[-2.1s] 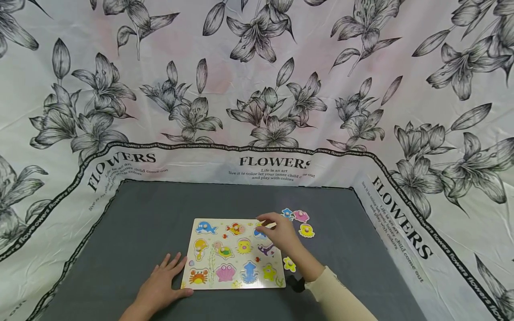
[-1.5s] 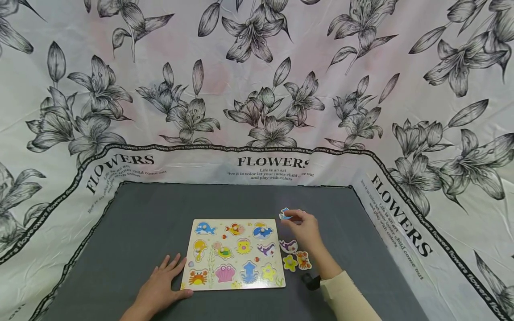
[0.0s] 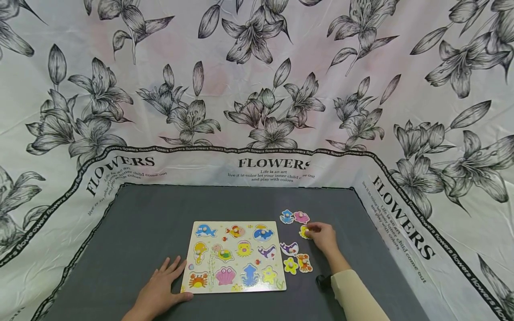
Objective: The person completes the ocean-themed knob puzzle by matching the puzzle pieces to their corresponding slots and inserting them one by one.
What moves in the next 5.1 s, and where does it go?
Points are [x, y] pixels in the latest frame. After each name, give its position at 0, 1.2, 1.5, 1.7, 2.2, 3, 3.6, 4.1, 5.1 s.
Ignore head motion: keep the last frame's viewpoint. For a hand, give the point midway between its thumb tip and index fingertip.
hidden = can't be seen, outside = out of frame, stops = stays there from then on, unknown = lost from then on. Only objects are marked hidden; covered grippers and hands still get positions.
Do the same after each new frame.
yellow octopus puzzle piece: [305, 232] [305, 228] [302, 226] [297, 225] [287, 224] [264, 229] [252, 236] [246, 242] [242, 248]
right hand: [310, 228] [309, 224] [305, 222] [302, 220] [291, 220] [268, 226] [254, 233] [248, 239] [244, 246]

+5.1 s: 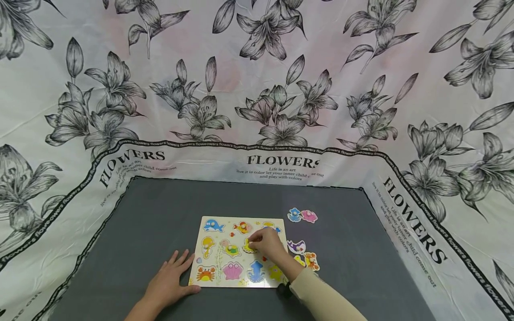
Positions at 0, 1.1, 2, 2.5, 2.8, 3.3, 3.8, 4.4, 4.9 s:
purple and white whale puzzle piece: [296, 247] [296, 247] [296, 247] [296, 247] [296, 247] [295, 246] [295, 246] [290, 241] [279, 241]
right hand: [252, 243] [252, 241] [273, 231] [291, 232] [298, 237] [299, 246] [299, 245] [294, 241] [284, 242]

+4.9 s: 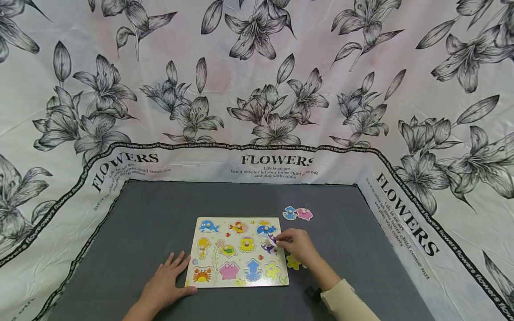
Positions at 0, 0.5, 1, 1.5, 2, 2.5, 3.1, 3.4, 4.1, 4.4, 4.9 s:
purple and white whale puzzle piece: [274, 240] [267, 246] stops
orange crab puzzle piece: [307, 260] [307, 260] [307, 260] [307, 260] [307, 260] [307, 260] [307, 260] [307, 260] [306, 258] [305, 255] [297, 251]
right hand: [280, 241] [273, 245] [273, 248] [273, 249] [273, 249] [278, 244] [303, 244] [308, 250] [309, 255] [310, 253] [302, 249]

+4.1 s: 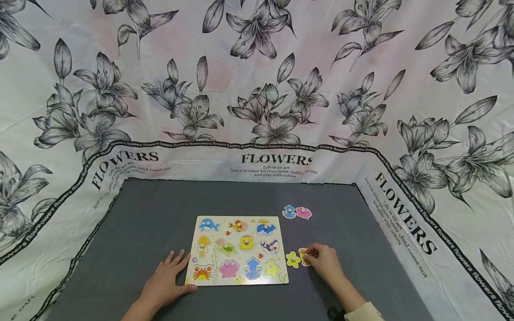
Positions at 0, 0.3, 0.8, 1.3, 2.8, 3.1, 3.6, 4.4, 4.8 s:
orange crab puzzle piece: [305, 257] [305, 253] [297, 249] [281, 247] [239, 244] [229, 247] [216, 251] [198, 266] [198, 271]
right hand: [308, 254] [309, 251] [302, 248] [287, 246] [242, 243] [234, 244] [221, 249] [203, 264] [202, 270]

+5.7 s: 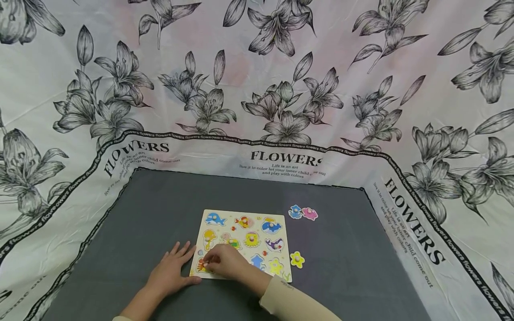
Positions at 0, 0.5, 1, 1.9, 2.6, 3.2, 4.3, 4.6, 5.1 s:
right hand: [209, 262] [223, 247] [239, 240] [282, 219] [304, 208] [312, 207] [313, 209] [315, 209] [308, 209]

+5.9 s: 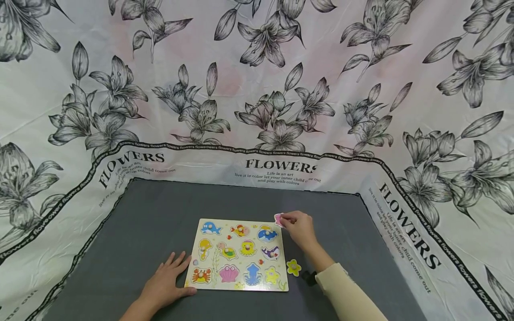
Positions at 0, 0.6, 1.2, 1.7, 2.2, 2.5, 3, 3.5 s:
pink shell puzzle piece: [279, 219] [260, 230] [245, 244] [234, 258] [228, 270] stops
right hand: [284, 217] [264, 227] [248, 240] [237, 253] [231, 265] [230, 267] [228, 270] [234, 261]

